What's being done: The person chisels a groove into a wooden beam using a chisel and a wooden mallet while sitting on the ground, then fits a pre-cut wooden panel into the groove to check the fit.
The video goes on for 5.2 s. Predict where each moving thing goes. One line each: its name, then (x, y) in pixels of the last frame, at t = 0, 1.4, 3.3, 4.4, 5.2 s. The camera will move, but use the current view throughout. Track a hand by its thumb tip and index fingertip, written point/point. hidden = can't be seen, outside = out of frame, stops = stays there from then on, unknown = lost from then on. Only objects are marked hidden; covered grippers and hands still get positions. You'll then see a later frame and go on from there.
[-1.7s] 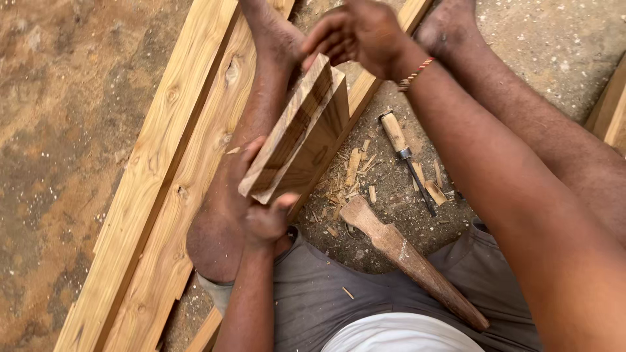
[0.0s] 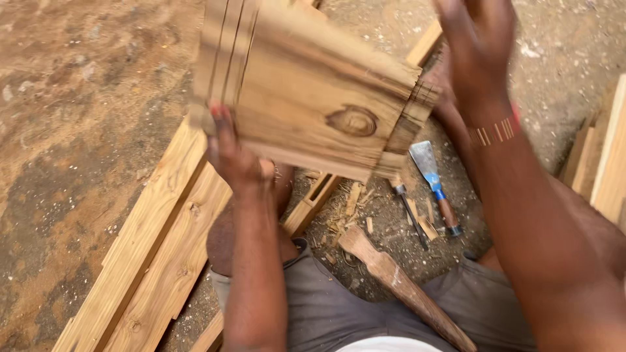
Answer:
short wooden panel with tenons and a knot: (313, 93) (297, 156) (319, 165) (321, 158) (314, 167)
left hand: (217, 108)/(224, 95) (305, 171)/(284, 154) (324, 187)/(312, 174) (328, 207)/(312, 189) (298, 169)/(292, 154)
right hand: (445, 18)/(452, 14) (272, 153)/(260, 136) (208, 120)/(266, 131) (213, 78)/(232, 70) outside/(458, 13)

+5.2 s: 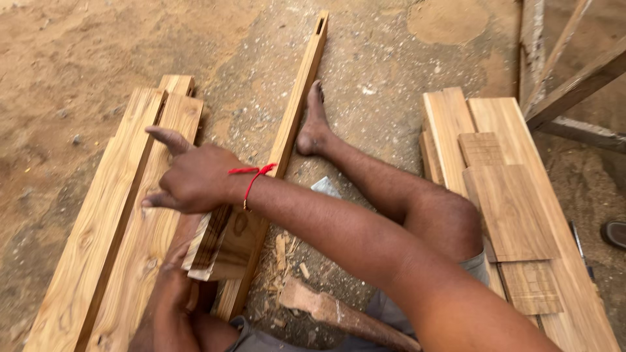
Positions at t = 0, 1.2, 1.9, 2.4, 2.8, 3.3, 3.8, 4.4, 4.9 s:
short wooden panel with tenons and a knot: (228, 240) (227, 240) (228, 216) (256, 220) (303, 237) (307, 236) (302, 236) (241, 212) (250, 217)
wooden mallet: (347, 318) (347, 318) (344, 317) (356, 278) (348, 108) (280, 140) (303, 144) (371, 320) (340, 301)
long wooden beam with mortise slots: (256, 230) (256, 230) (256, 230) (256, 230) (222, 265) (219, 267) (226, 254) (258, 205) (263, 208)
left hand: (210, 249)/(201, 236) (183, 224)/(209, 199) (236, 249)/(212, 222) (263, 250)/(247, 218) (319, 279)/(304, 234) (329, 278)/(314, 234) (323, 275)/(305, 232) (248, 252)/(224, 224) (256, 265)/(233, 227)
right hand: (289, 75)/(298, 82) (315, 81)/(307, 104) (303, 74)/(303, 56) (320, 142)/(311, 150) (366, 143)/(357, 95) (291, 159)/(257, 158) (317, 157)/(284, 145) (372, 331)/(351, 284) (339, 165)/(360, 107)

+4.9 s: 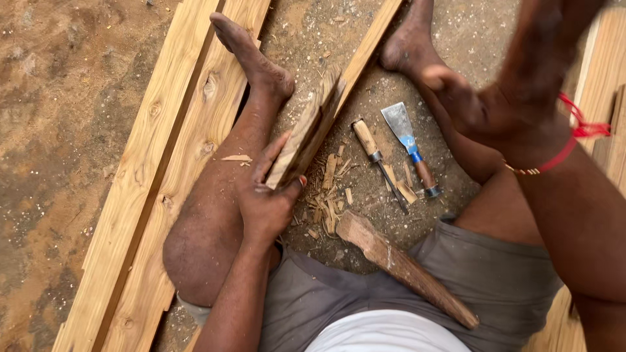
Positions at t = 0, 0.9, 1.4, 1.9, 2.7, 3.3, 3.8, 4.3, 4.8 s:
short wooden panel with tenons and a knot: (306, 132) (317, 110) (303, 106) (301, 112) (298, 120) (262, 128) (101, 93) (64, 213) (126, 256)
left hand: (301, 182)/(286, 137) (307, 155)/(294, 115) (302, 143)/(283, 107) (261, 174)/(243, 132) (284, 132)/(267, 114) (274, 112)/(258, 95) outside outside (91, 135)/(121, 114)
right hand: (434, 94)/(508, 7) outside outside (363, 47)/(353, 23) (315, 72)/(306, 65) (291, 67)/(284, 43) (392, 14)/(375, 15) (361, 111)/(357, 100) (363, 129)/(359, 105)

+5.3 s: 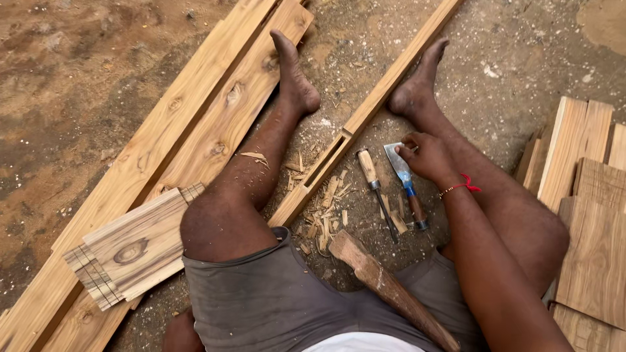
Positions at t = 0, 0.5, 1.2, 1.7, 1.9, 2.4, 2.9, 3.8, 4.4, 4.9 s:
wide chisel with blue neck: (407, 184) (407, 184) (408, 190) (407, 181) (409, 186) (412, 181) (393, 177) (333, 146) (334, 146) (332, 121)
long wooden beam with mortise slots: (337, 147) (342, 157) (342, 165) (347, 160) (349, 147) stops
left hand: (262, 42)/(297, 38) (281, 182)/(277, 163) (223, 345)/(210, 326) (221, 335)/(208, 312) (216, 266)/(210, 258) (404, 213)/(427, 175) (400, 186)/(420, 165) (355, 154)/(351, 146) (354, 156)/(349, 148) (364, 125)/(358, 121)
right hand: (390, 147)/(399, 139) (397, 159)/(406, 153) (398, 185)/(413, 162) (404, 157)/(398, 160) (405, 167)/(396, 164) (409, 161)/(401, 161) (398, 159)/(383, 161) (440, 42)/(430, 53) (446, 27)/(429, 44) (432, 38)/(433, 42)

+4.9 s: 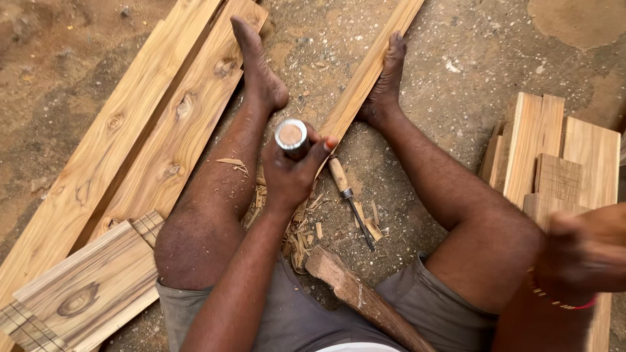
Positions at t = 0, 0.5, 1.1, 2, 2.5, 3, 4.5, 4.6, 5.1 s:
wide chisel with blue neck: (293, 140) (291, 143) (285, 142) (289, 146) (289, 148) (309, 148) (341, 174) (352, 172) (352, 172)
left hand: (329, 142)/(322, 137) (328, 141)/(320, 140) (319, 138)/(307, 132) (326, 142)/(311, 152) (325, 142)/(310, 153) (343, 147)/(327, 154) (380, 166)/(369, 158) (381, 165)/(370, 161) (383, 165)/(372, 163)
right hand: (393, 40)/(394, 40) (388, 33)/(383, 30) (399, 28)/(383, 26) (449, 134)/(414, 102) (445, 184)/(427, 159) (432, 184)/(417, 162) (332, 156)/(324, 145) (351, 151)/(338, 142) (331, 176)/(328, 168)

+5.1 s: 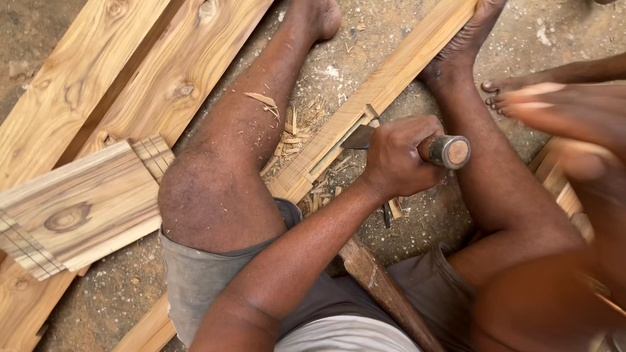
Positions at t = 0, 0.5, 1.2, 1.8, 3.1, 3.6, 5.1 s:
wide chisel with blue neck: (406, 147) (390, 143) (403, 143) (401, 143) (399, 145) (375, 141) (417, 151)
left hand: (447, 149)/(434, 143) (447, 147)/(431, 133) (449, 149)/(433, 136) (446, 146)/(431, 140) (440, 146)/(433, 127) (425, 145)/(416, 129) (436, 151)/(434, 139)
right hand: (400, 157)/(396, 144) (400, 125)/(400, 127) (391, 129)/(391, 125) (383, 52)/(384, 49) (400, 120)/(392, 112) (364, 124)/(375, 126) (488, 147)/(460, 137)

